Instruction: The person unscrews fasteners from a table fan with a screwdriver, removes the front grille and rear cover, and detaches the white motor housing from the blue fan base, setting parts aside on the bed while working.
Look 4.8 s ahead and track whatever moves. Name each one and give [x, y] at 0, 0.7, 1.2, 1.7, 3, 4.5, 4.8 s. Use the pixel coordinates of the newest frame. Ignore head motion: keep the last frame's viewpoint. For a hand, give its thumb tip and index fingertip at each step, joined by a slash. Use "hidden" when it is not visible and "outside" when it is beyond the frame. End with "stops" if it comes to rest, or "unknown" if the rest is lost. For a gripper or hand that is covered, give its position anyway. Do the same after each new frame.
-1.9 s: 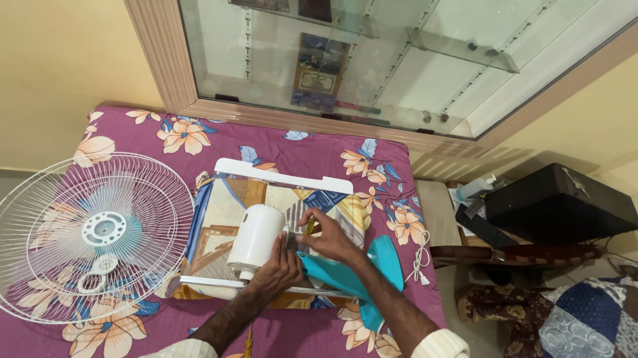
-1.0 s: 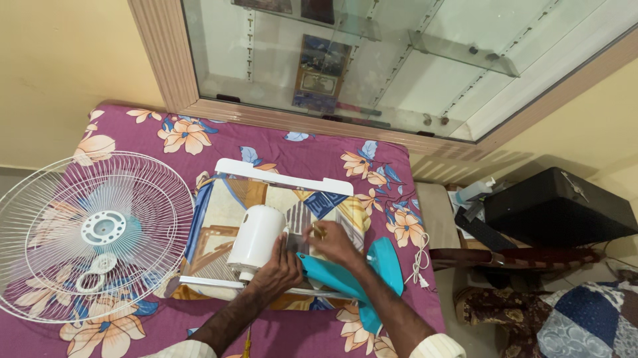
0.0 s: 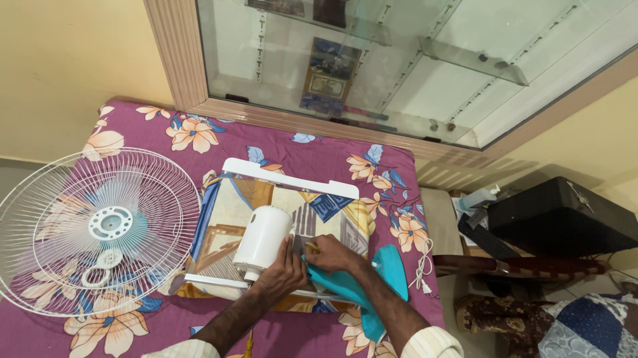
yellow-handled screwdriver: [310, 247] [305, 241] [316, 234] [312, 241] [327, 228] [317, 227] [324, 225]
right hand: [307, 255]/[313, 257] [307, 260]/[309, 252] [305, 254]/[310, 251] [305, 257]/[314, 257] [323, 227]/[320, 226] [308, 232]/[312, 218] [323, 223]/[321, 209]

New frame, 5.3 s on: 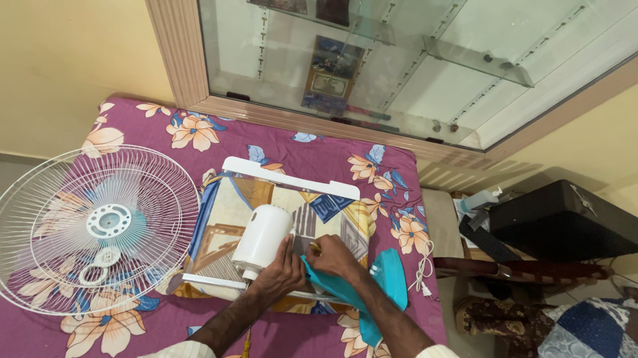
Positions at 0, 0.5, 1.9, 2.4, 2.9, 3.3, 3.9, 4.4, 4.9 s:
white fan motor housing: [263, 239] [264, 240] [264, 238] [265, 240] [265, 240] [265, 239] [264, 240] [264, 238] [271, 225]
yellow-handled screwdriver: [314, 247] [309, 244] [315, 242] [311, 241] [316, 237] [315, 237] [329, 235] [341, 246] [341, 253]
left hand: [295, 264]/[287, 259] [294, 266]/[289, 255] [293, 268]/[286, 256] [295, 269]/[291, 256] [295, 270]/[291, 255] [294, 270]/[290, 253] [300, 269]/[299, 252] [294, 272]/[299, 258] [307, 263]/[310, 251]
right hand: [309, 255]/[315, 256] [305, 255]/[311, 256] [307, 260]/[313, 259] [304, 258]/[313, 256] [308, 258]/[313, 255] [310, 258]/[314, 256] [319, 238]/[318, 244] [324, 253]/[337, 255] [338, 278]/[344, 255]

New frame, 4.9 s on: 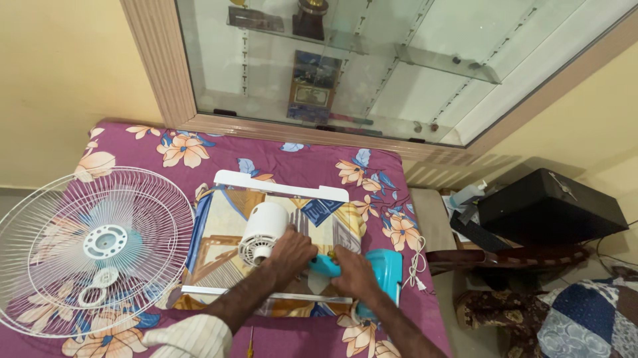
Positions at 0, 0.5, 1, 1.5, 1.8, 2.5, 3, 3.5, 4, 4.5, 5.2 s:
white fan motor housing: [263, 234] [267, 235] [273, 231] [270, 230] [269, 231] [254, 247] [256, 258] [252, 235] [257, 222] [256, 225] [252, 230]
blue fan base: [367, 276] [371, 275] [370, 269] [365, 261] [367, 266] [367, 256] [365, 261] [358, 244] [357, 236] stops
yellow-handled screwdriver: [334, 256] [342, 243] [338, 240] [327, 242] [330, 251] [326, 263] [324, 272] [314, 258] [322, 239] [299, 254] [315, 259]
left hand: [301, 268]/[303, 256] [312, 262]/[307, 235] [274, 271]/[260, 209] [279, 253]/[259, 213] [280, 257]/[258, 214] [254, 278]/[243, 225] [258, 240]/[265, 253] [250, 237]/[248, 236] [256, 224]/[244, 226] [260, 233]/[240, 231] [282, 285]/[291, 273]
right hand: [332, 280]/[337, 257] [343, 276]/[348, 254] [335, 272]/[339, 245] [329, 267]/[332, 242] [330, 272]/[332, 248] [331, 264]/[331, 257] [332, 270]/[330, 267] [329, 255]/[322, 252] [324, 251]/[324, 235] [303, 264]/[303, 250] [311, 267]/[314, 264]

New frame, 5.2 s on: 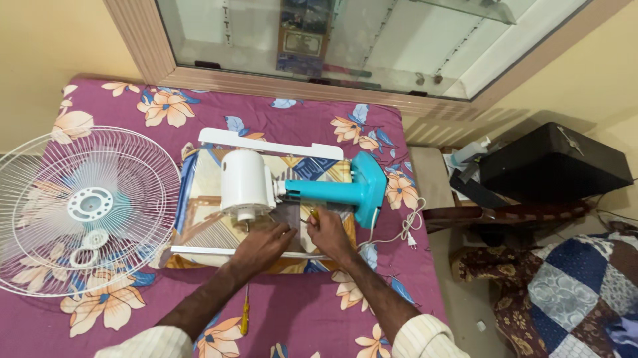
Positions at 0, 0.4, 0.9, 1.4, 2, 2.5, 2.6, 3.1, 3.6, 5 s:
yellow-handled screwdriver: [314, 216] [325, 227] [323, 230] [315, 228] [298, 222] [290, 221] [289, 223] [283, 227] [279, 222] [235, 245]
small metal bolt: hidden [307, 238] [290, 239] [280, 230] [269, 228] [257, 220] [258, 220] [256, 221] [249, 223] [212, 250]
left hand: [282, 240]/[291, 229] [275, 243]/[281, 232] [280, 240]/[281, 236] [268, 231]/[271, 224] [256, 233]/[256, 219] [248, 227]/[250, 218] [247, 228]/[250, 217] [244, 229]/[247, 217] [239, 230]/[242, 217] [205, 256]/[204, 241]
right hand: [310, 223]/[313, 220] [311, 235]/[320, 235] [302, 241]/[317, 237] [289, 235]/[308, 235] [275, 221]/[289, 229] [264, 225]/[282, 224] [263, 229]/[281, 227] [252, 232]/[270, 228] [254, 223]/[264, 223] [212, 259]/[223, 248]

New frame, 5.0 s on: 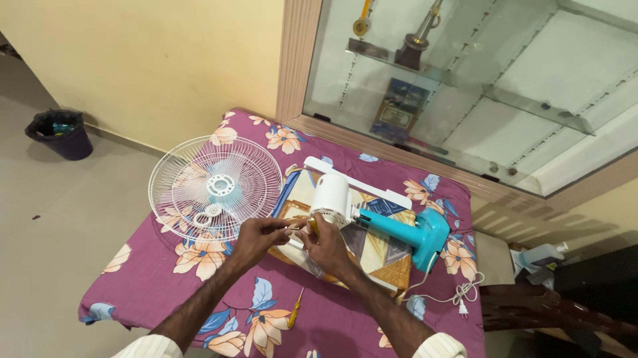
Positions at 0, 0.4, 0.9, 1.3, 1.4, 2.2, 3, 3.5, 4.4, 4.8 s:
yellow-handled screwdriver: [313, 227] [284, 223] [245, 210] [236, 213] [234, 215] [238, 257] [288, 251] [342, 256] [380, 219] [380, 217]
small metal bolt: [294, 228] [268, 227] [224, 218] [219, 224] [218, 224] [223, 264] hidden hidden hidden hidden
left hand: [287, 232]/[288, 223] [262, 231]/[264, 222] [216, 221]/[216, 214] [209, 226]/[209, 220] [210, 226]/[211, 222] [220, 272]/[227, 260] [246, 248]/[253, 243] [299, 239]/[302, 227] [348, 218]/[311, 190] [347, 225]/[318, 180]
right hand: [296, 230]/[304, 227] [269, 229]/[279, 223] [232, 222]/[240, 213] [223, 223]/[233, 221] [221, 224]/[232, 224] [232, 268]/[237, 264] [288, 234]/[281, 247] [343, 240]/[334, 248] [373, 235]/[381, 222] [373, 236]/[382, 220]

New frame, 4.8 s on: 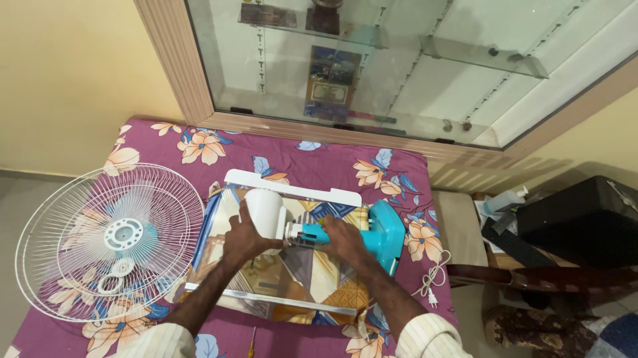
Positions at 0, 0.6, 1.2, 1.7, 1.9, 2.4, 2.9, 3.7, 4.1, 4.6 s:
white fan motor housing: [265, 218] [261, 218] [258, 233] [258, 235] [262, 235] [263, 242] [256, 259] [256, 249] [254, 248] [249, 241]
blue fan base: [370, 238] [377, 243] [373, 250] [373, 252] [374, 254] [376, 253] [375, 254] [372, 250] stops
yellow-handled screwdriver: [324, 222] [331, 248] [328, 260] [330, 259] [331, 260] [334, 256] [337, 252] [324, 256] [320, 255] [315, 252]
left hand: [285, 247]/[239, 200] [282, 244]/[234, 201] [260, 282]/[234, 215] [224, 246]/[265, 229] [240, 246]/[270, 234] [244, 261]/[275, 248] [245, 275]/[255, 233] [248, 233]/[235, 234] [247, 228]/[232, 232] [262, 263]/[232, 226]
right hand: [321, 245]/[327, 224] [342, 255]/[336, 244] [335, 273]/[329, 251] [337, 276]/[330, 250] [338, 275]/[331, 250] [336, 272]/[333, 245] [338, 269]/[332, 244] [332, 268]/[325, 251] [329, 266]/[322, 250] [327, 260]/[318, 246]

